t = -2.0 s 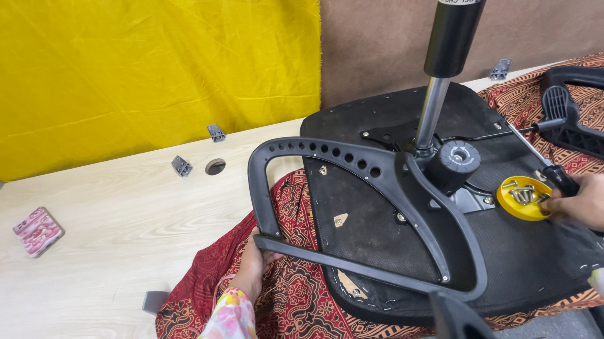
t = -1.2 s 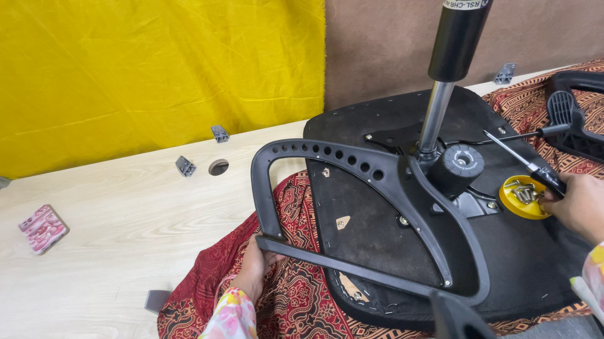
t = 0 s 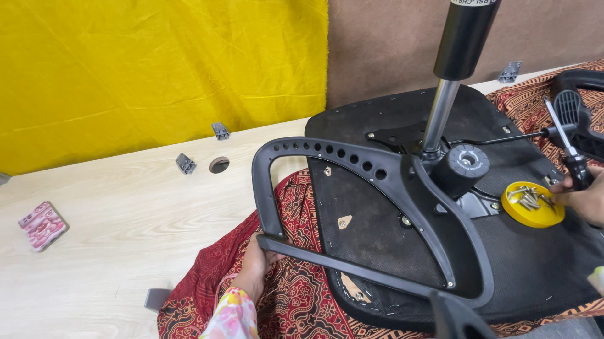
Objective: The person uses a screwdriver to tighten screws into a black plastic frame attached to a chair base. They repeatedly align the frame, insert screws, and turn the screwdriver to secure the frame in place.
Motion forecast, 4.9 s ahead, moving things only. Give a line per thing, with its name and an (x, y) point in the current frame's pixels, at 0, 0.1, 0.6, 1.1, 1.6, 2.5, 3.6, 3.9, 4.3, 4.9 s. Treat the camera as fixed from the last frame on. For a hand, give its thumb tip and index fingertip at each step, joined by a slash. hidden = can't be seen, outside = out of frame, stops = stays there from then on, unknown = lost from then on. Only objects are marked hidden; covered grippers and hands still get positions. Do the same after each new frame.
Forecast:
black-handled screwdriver: (571, 152) (570, 148) (549, 167) (537, 166) (539, 164) (555, 128) (296, 156) (296, 157) (285, 157) (288, 156)
yellow dish of screws: (533, 204) (542, 209) (544, 212) (543, 211) (541, 209) (531, 218) hidden hidden hidden hidden
black plastic armrest frame: (374, 214) (374, 214) (375, 215) (375, 215) (376, 214) (375, 212) (359, 205) (357, 194) (347, 189) (347, 187)
left hand: (258, 234)/(282, 237) (259, 234)/(281, 238) (261, 233)/(282, 238) (260, 233)/(281, 238) (261, 232)/(282, 237) (261, 229)/(284, 234) (271, 218)/(289, 218) (272, 190)/(284, 198) (267, 183)/(277, 188) (268, 183)/(278, 192)
right hand: (548, 192)/(562, 186) (549, 188)/(563, 185) (545, 199)/(555, 196) (546, 197)/(550, 194) (551, 203)/(556, 198) (502, 164)/(520, 160) (291, 190)/(298, 183) (285, 181)/(290, 176) (275, 183)/(283, 177) (276, 182)/(285, 175)

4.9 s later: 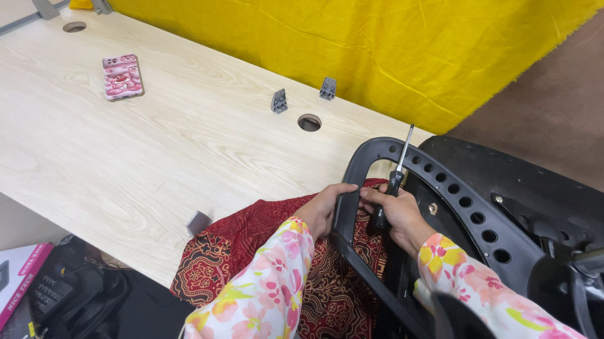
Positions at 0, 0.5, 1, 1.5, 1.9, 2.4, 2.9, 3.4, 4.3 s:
black-handled screwdriver: (397, 173) (395, 169) (392, 168) (389, 167) (391, 165) (389, 165) (407, 165) (393, 181) (389, 180)
left hand: (354, 185)/(358, 200) (356, 186)/(356, 198) (355, 186)/(358, 198) (357, 189)/(360, 199) (352, 184)/(358, 198) (358, 202)/(358, 205) (359, 201)/(357, 206) stops
right hand: (366, 192)/(381, 191) (363, 194)/(377, 190) (364, 193)/(377, 190) (364, 192)/(376, 190) (361, 192)/(376, 189) (377, 190)/(386, 193) (414, 167)/(433, 150) (398, 177)/(411, 163) (393, 176)/(406, 164)

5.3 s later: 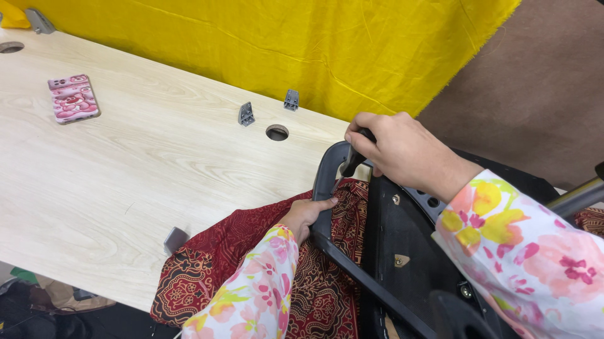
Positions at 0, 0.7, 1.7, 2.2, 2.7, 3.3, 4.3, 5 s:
black-handled screwdriver: (352, 162) (354, 166) (355, 168) (355, 170) (354, 173) (353, 174) (352, 174) (356, 182)
left hand: (336, 199)/(330, 206) (336, 202)/(330, 206) (333, 202)/(331, 206) (332, 202)/(330, 205) (331, 202)/(330, 203) (332, 201)/(330, 203) (332, 202)/(331, 202) (327, 225)/(325, 227)
right hand: (357, 139)/(361, 142) (350, 139)/(347, 123) (364, 145)/(360, 137) (364, 151)/(360, 142) (359, 153)/(358, 146) (352, 155)/(359, 150) (353, 145)/(368, 156) (359, 172)/(359, 158)

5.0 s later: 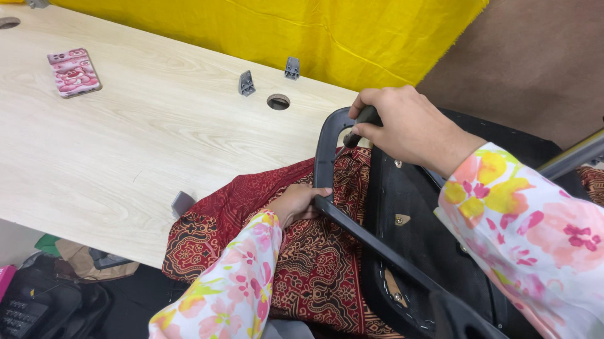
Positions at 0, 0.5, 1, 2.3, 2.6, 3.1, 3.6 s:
black-handled screwdriver: (354, 137) (354, 141) (434, 134) (455, 254) (465, 259) (487, 278) outside
black plastic armrest frame: (413, 205) (414, 206) (419, 211) (433, 237) (449, 242) (470, 254) (470, 254)
left hand: (329, 190)/(327, 193) (329, 189)/(322, 193) (329, 187)/(323, 197) (311, 186)/(301, 193) (368, 226)/(348, 206) (394, 255)/(366, 225) outside
right hand: (357, 128)/(357, 115) (353, 124)/(366, 115) (472, 131)/(474, 127) (444, 274)/(455, 244) (461, 291)/(461, 259) outside/(480, 307) outside

